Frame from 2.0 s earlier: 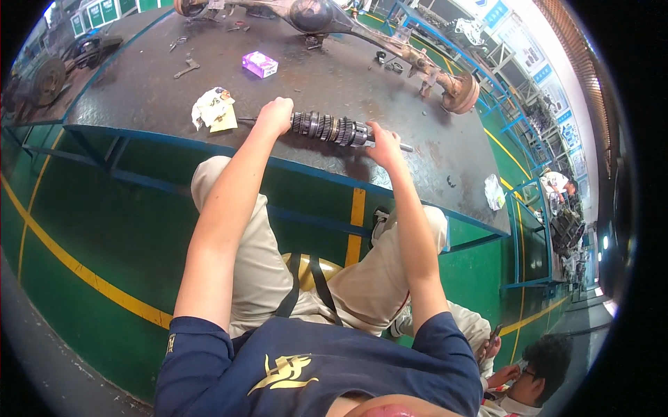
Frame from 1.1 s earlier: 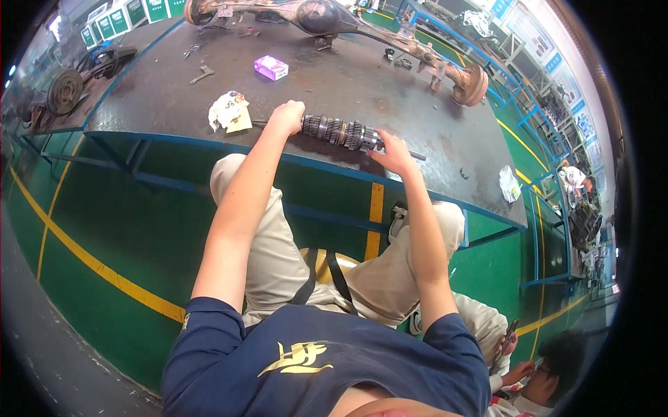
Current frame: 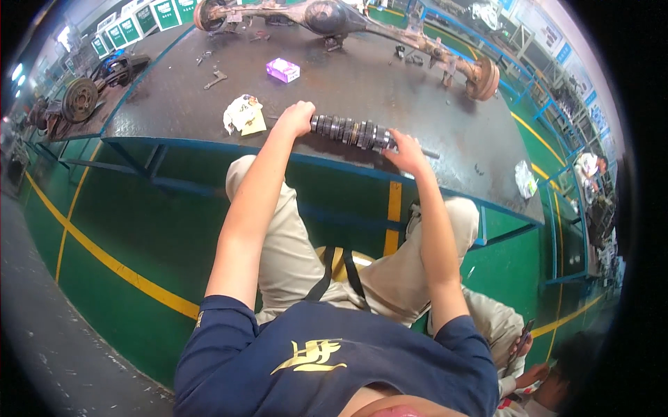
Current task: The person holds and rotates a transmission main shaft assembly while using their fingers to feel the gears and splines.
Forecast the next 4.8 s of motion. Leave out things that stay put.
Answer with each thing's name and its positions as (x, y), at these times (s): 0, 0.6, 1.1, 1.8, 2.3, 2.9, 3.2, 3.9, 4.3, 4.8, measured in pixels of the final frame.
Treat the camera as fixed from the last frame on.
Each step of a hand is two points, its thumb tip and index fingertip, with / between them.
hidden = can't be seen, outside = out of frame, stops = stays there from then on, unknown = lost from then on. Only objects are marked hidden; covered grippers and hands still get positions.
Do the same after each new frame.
left hand: (306, 122)/(309, 117) (303, 129)/(304, 118) (304, 132)/(303, 118) (305, 136)/(301, 121) (304, 133)/(301, 120) (306, 126)/(304, 119) (304, 129)/(304, 120) (304, 137)/(301, 122) (306, 136)/(304, 122) (305, 131)/(304, 120)
right hand: (386, 152)/(390, 129) (381, 151)/(386, 131) (379, 151)/(385, 130) (378, 151)/(383, 132) (395, 150)/(394, 138) (396, 156)/(399, 144) (381, 156)/(385, 134) stops

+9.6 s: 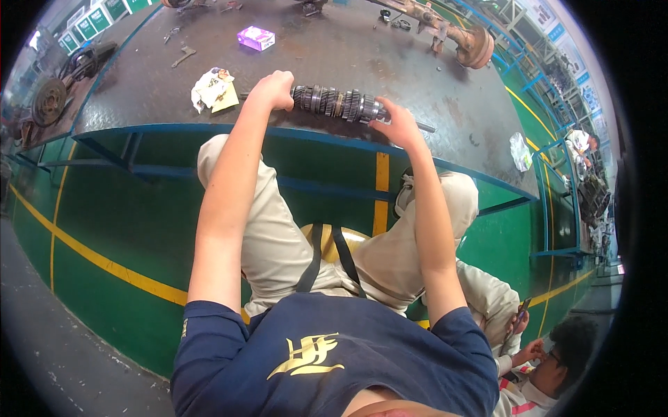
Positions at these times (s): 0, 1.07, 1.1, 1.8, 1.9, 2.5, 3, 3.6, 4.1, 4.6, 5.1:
left hand: (286, 106)/(285, 91) (281, 105)/(284, 94) (282, 106)/(285, 96) (285, 105)/(286, 91) (283, 98)/(281, 90) (289, 88)/(291, 82) (287, 86)/(291, 81) (287, 85)/(291, 80) (287, 85)/(291, 79) (287, 85)/(291, 79) (290, 92)/(290, 84)

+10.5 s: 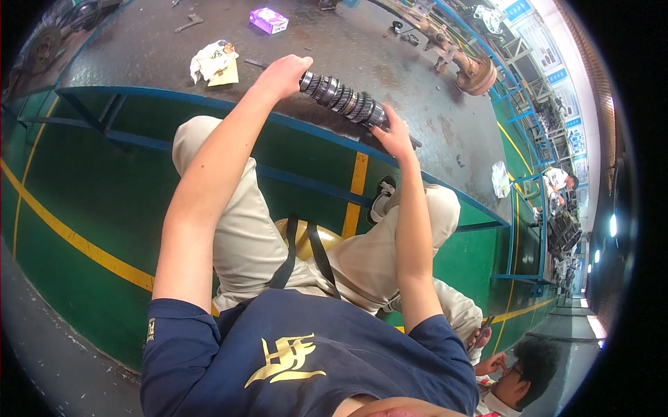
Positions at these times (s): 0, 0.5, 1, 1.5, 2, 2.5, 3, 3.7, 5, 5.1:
steel transmission shaft with gears: (343, 99) (343, 99) (341, 100) (340, 100) (334, 98) stops
left hand: (298, 74)/(303, 68) (297, 76)/(301, 69) (296, 76)/(301, 70) (293, 75)/(297, 70) (285, 74)/(289, 70) (283, 72)/(288, 68) (289, 74)/(286, 67) (286, 78)/(285, 73) stops

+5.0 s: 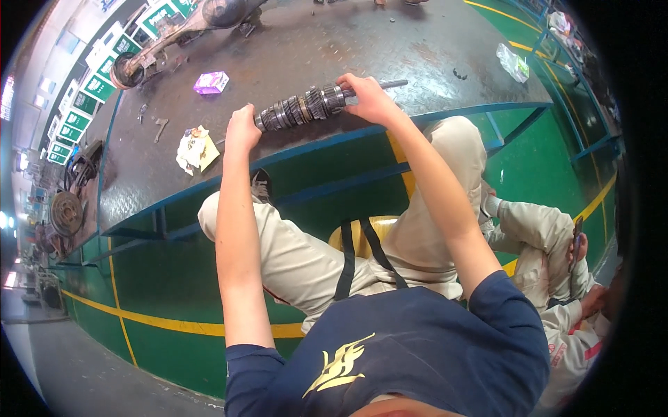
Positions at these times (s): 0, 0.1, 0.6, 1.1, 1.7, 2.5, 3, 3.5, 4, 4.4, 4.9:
right hand: (348, 107)/(340, 83) (347, 107)/(340, 84) (349, 106)/(340, 81) (350, 106)/(341, 84) (358, 98)/(341, 82) stops

